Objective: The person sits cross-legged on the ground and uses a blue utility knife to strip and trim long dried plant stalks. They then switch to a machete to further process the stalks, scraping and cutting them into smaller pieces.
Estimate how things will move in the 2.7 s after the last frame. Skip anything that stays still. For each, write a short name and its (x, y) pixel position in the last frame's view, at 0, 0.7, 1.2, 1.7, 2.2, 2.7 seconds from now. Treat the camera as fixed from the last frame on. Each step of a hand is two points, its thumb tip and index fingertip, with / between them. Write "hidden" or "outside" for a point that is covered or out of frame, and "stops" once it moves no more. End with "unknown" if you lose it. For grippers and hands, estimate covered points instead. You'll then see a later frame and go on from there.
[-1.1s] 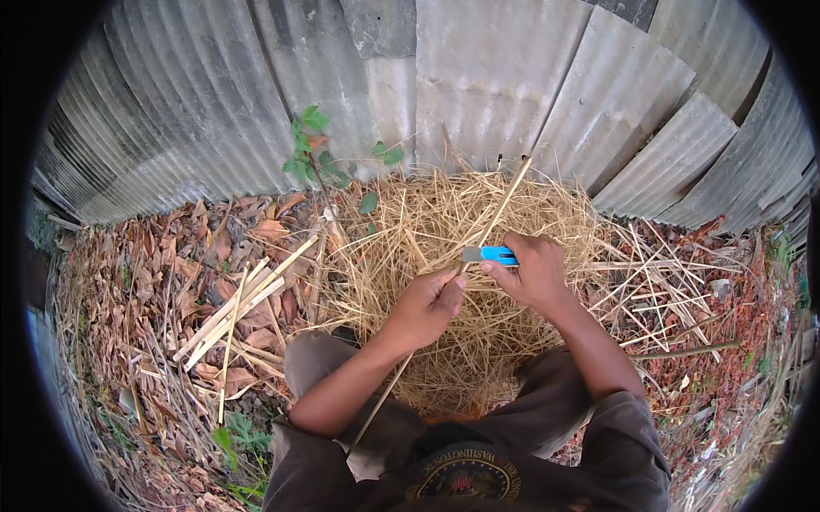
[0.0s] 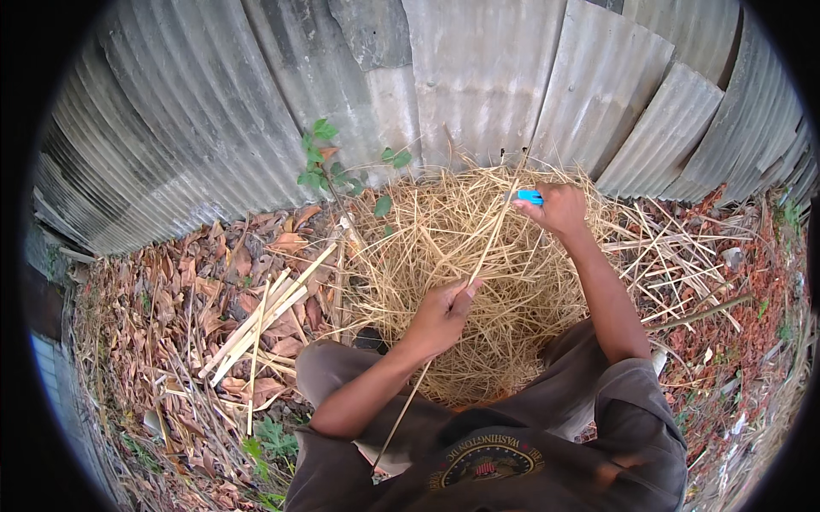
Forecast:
blue utility knife: (529, 197) (477, 260) (482, 244) (513, 213) (541, 187) (519, 206)
long thin dried stalk: (466, 289) (449, 289) (450, 289) (464, 308) (471, 336) (457, 282)
left hand: (474, 294)/(482, 287) (453, 279)/(469, 281) (458, 279)/(469, 283) (474, 294)/(486, 302) (478, 335)/(490, 343) (467, 271)/(476, 260)
right hand: (517, 198)/(545, 201) (462, 280)/(502, 261) (468, 264)/(503, 240) (498, 227)/(529, 215) (540, 191)/(564, 204) (505, 207)/(530, 221)

